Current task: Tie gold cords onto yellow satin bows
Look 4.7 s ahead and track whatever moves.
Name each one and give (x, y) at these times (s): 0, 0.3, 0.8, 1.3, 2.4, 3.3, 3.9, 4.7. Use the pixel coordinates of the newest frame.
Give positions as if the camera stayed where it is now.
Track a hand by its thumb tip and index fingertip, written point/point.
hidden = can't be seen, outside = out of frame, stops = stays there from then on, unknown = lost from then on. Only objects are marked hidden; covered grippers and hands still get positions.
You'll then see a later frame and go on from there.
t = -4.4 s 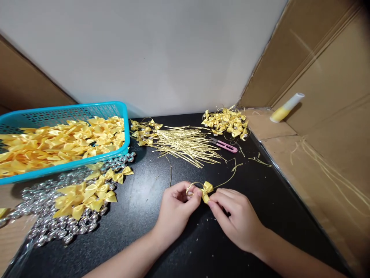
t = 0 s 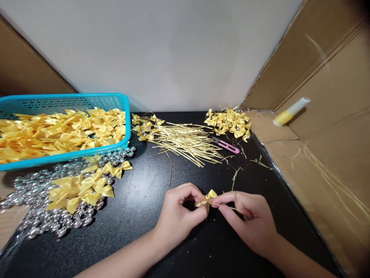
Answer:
yellow satin bow: (210, 198) (210, 198) (207, 196) (208, 195) (182, 183) (193, 189) (191, 186) (200, 177)
thin gold cord: (229, 207) (216, 204) (215, 206) (215, 214) (226, 184) (206, 187) (194, 164) (195, 163)
left hand: (204, 204)/(205, 208) (202, 206)/(202, 209) (204, 200)/(199, 206) (204, 196)/(207, 199) (196, 187)/(199, 162) (205, 160)/(202, 181) (188, 156)/(191, 175) (193, 162)/(196, 176)
right hand: (221, 205)/(250, 221) (226, 201)/(256, 224) (229, 203)/(257, 225) (219, 207)/(231, 217) unknown

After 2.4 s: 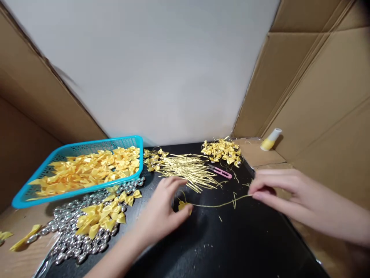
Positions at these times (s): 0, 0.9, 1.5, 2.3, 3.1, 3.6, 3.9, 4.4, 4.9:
yellow satin bow: (182, 205) (190, 209) (188, 207) (196, 200) (195, 199) (196, 197) (196, 195) (198, 192) (197, 196)
thin gold cord: (217, 205) (199, 207) (191, 189) (192, 188) (202, 202) (198, 182) (198, 182) (199, 180) (205, 182)
left hand: (193, 209)/(195, 187) (197, 185)/(197, 203) (186, 182)/(188, 198) (190, 187)/(193, 199) (193, 185)/(194, 192) (193, 194)/(191, 193) (189, 191)/(190, 194) (193, 182)/(194, 178) (202, 185)/(203, 187)

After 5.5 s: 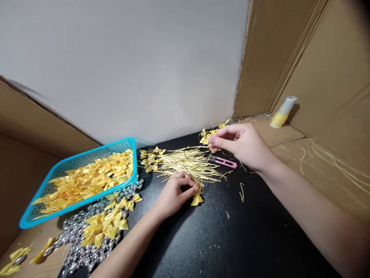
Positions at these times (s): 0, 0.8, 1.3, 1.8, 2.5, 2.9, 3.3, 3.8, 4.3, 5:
yellow satin bow: (197, 198) (198, 198) (197, 199) (198, 198) (198, 199) (198, 201) (198, 201) (196, 203) (187, 193) (189, 193)
thin gold cord: (204, 173) (206, 173) (204, 175) (203, 179) (202, 185) (206, 178) (204, 178) (204, 176) (193, 186) (192, 183)
left hand: (199, 187)/(200, 191) (197, 188)/(200, 190) (194, 185)/(196, 184) (195, 185)/(198, 185) (197, 187)/(198, 181) (199, 189)/(200, 184) (199, 186)/(199, 186) (198, 186)/(200, 189) (192, 181)/(192, 185) (189, 182)/(191, 184)
right hand: (205, 141)/(209, 144) (206, 137)/(210, 140) (206, 137)/(209, 139) (205, 142)/(207, 143) (201, 157)/(200, 152) (208, 134)/(211, 131) (206, 143)/(208, 135) (207, 138)/(210, 132) (202, 161)/(199, 160) (196, 180)/(193, 184)

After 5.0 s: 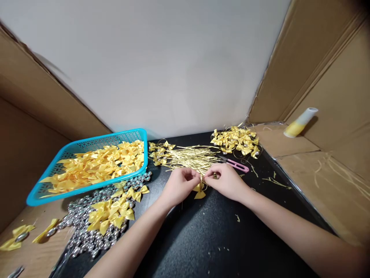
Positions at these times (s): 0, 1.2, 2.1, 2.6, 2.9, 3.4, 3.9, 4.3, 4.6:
yellow satin bow: (199, 191) (192, 189) (197, 190) (199, 191) (199, 190) (200, 191) (202, 189) stops
thin gold cord: (202, 181) (202, 175) (202, 171) (208, 173) (204, 172) (207, 172) (203, 180) (198, 182) (198, 182)
left hand: (200, 179)/(201, 182) (196, 175)/(193, 180) (191, 178)/(195, 174) (204, 180)/(207, 184) (195, 181)/(199, 174) (202, 178)/(202, 183) stops
right hand: (207, 178)/(204, 182) (224, 167)/(229, 171) (221, 161)/(227, 169) (217, 160)/(224, 167) (217, 156)/(224, 164) (216, 156)/(222, 163) (206, 176)/(208, 176) (202, 177)/(203, 180) (202, 177)/(203, 180)

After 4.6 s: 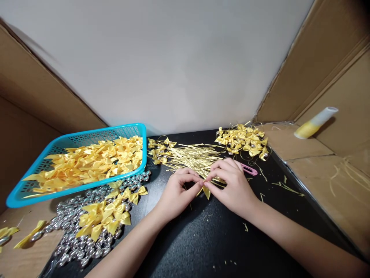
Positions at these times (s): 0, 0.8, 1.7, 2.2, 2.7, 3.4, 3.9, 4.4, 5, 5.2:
yellow satin bow: (205, 192) (203, 191) (202, 193) (204, 192) (205, 194) (202, 195) (199, 194) (196, 198) stops
left hand: (204, 182)/(208, 187) (202, 181)/(205, 187) (201, 181)/(202, 190) (202, 182)/(203, 189) (202, 184)/(205, 191) (200, 184)/(202, 191) (198, 180)/(200, 187) (198, 184)/(197, 193) (200, 182)/(199, 190) (201, 183)/(200, 189)
right hand: (207, 180)/(208, 184) (207, 182)/(209, 185) (209, 179)/(212, 178) (210, 182)/(209, 185) (211, 182)/(211, 187) (220, 168)/(220, 173) (209, 184)/(210, 187) (217, 171)/(211, 172) (214, 185)/(212, 189) (211, 187)/(208, 188)

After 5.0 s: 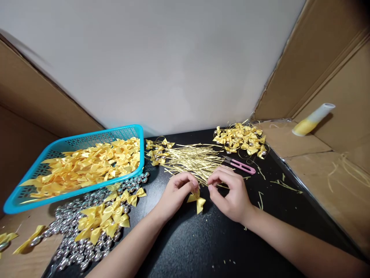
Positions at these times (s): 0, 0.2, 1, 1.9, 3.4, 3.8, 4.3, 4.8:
yellow satin bow: (198, 201) (197, 199) (196, 199) (194, 192) (193, 190) (192, 188) hidden hidden
thin gold cord: (203, 186) (203, 185) (189, 205) (203, 189) (203, 188) (203, 190) (203, 183) (203, 183)
left hand: (198, 182)/(197, 191) (199, 183)/(198, 189) (196, 186)/(197, 191) (201, 187)/(199, 194) (203, 185)/(203, 191) (202, 182)/(201, 191) (201, 184)/(204, 187) (201, 184)/(205, 187)

